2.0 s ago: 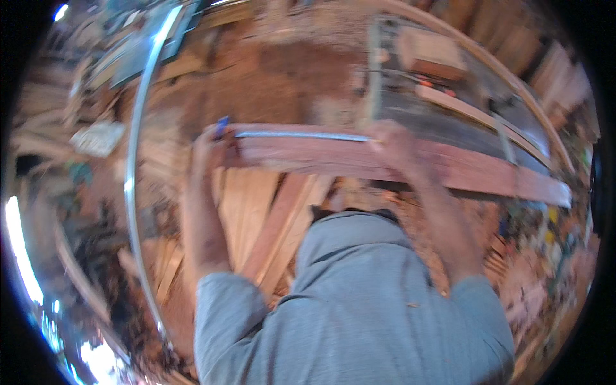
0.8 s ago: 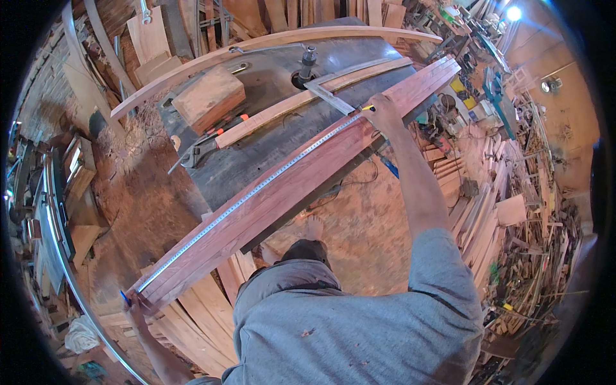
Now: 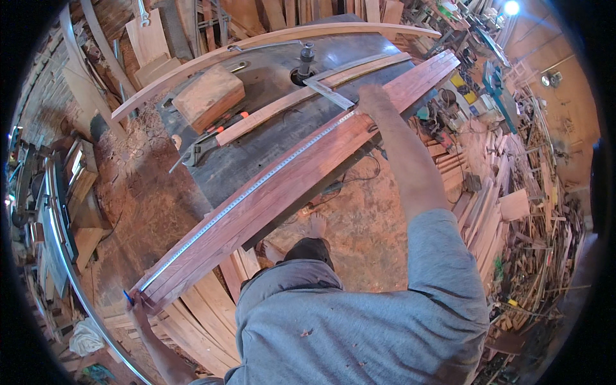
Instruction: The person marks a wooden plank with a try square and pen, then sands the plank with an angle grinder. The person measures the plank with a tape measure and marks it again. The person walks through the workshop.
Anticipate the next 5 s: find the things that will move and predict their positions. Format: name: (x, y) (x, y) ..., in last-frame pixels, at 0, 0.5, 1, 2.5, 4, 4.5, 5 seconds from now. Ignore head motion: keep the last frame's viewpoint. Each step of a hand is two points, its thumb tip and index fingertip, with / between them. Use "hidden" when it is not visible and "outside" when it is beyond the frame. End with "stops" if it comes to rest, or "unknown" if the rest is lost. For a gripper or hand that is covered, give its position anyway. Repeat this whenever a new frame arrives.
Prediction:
tape measure: (246, 194) (245, 195) (240, 198) (270, 183) hidden hidden hidden
blue pen: (128, 297) (128, 299) (129, 300) (208, 209) (391, 264) (441, 254) (462, 259)
left hand: (136, 292)/(136, 290) (135, 294)/(135, 292) (136, 294)/(135, 290) (215, 222)/(212, 218) (395, 262)/(394, 260) (440, 255)/(438, 250) (460, 262)/(456, 259)
right hand: (361, 110)/(364, 97) (358, 109)/(359, 95) (361, 108)/(360, 94) (274, 190)/(268, 180) (352, 259)/(348, 256) (353, 269)/(344, 266) (422, 330)/(416, 333)

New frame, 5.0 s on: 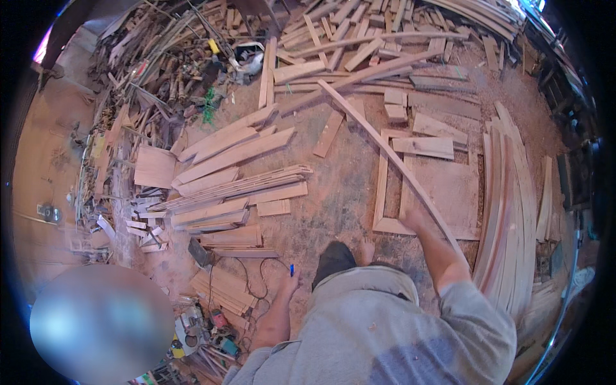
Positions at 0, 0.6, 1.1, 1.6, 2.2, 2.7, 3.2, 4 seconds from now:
blue pen: (292, 269) (276, 188) (267, 129) (274, 85) (279, 18) (307, 4) outside outside
left hand: (298, 271)/(301, 275) (276, 186)/(278, 192) (273, 128)/(274, 133) (275, 82)/(274, 88) (281, 17)/(279, 21) (311, 3)/(312, 6) outside/(320, 1) outside
right hand: (398, 220)/(404, 215) (192, 41)/(195, 42) (378, 134)/(384, 140) (333, 40)/(338, 47) (343, 26)/(347, 28) outside/(381, 4) outside outside

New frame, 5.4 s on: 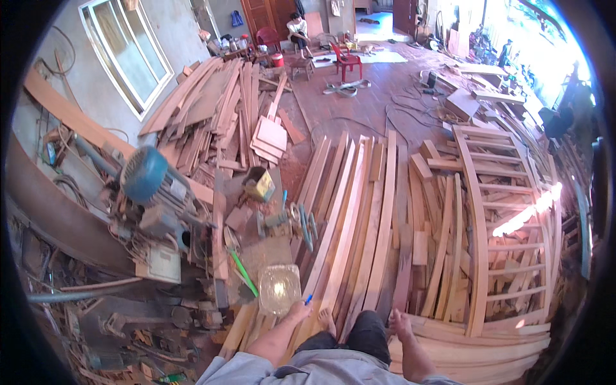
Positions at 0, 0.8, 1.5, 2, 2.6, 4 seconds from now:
blue pen: (308, 300) (330, 205) (343, 116) (322, 112) (327, 103) (300, 43)
left hand: (313, 303)/(312, 309) (338, 205)/(336, 213) (347, 117)/(347, 122) (328, 112)/(329, 116) (326, 101)/(326, 105) (302, 41)/(302, 45)
right hand: (395, 313)/(392, 320) (419, 178)/(421, 187) (406, 188)/(407, 196) (407, 121)/(412, 125) (374, 101)/(377, 104) (324, 51)/(326, 53)

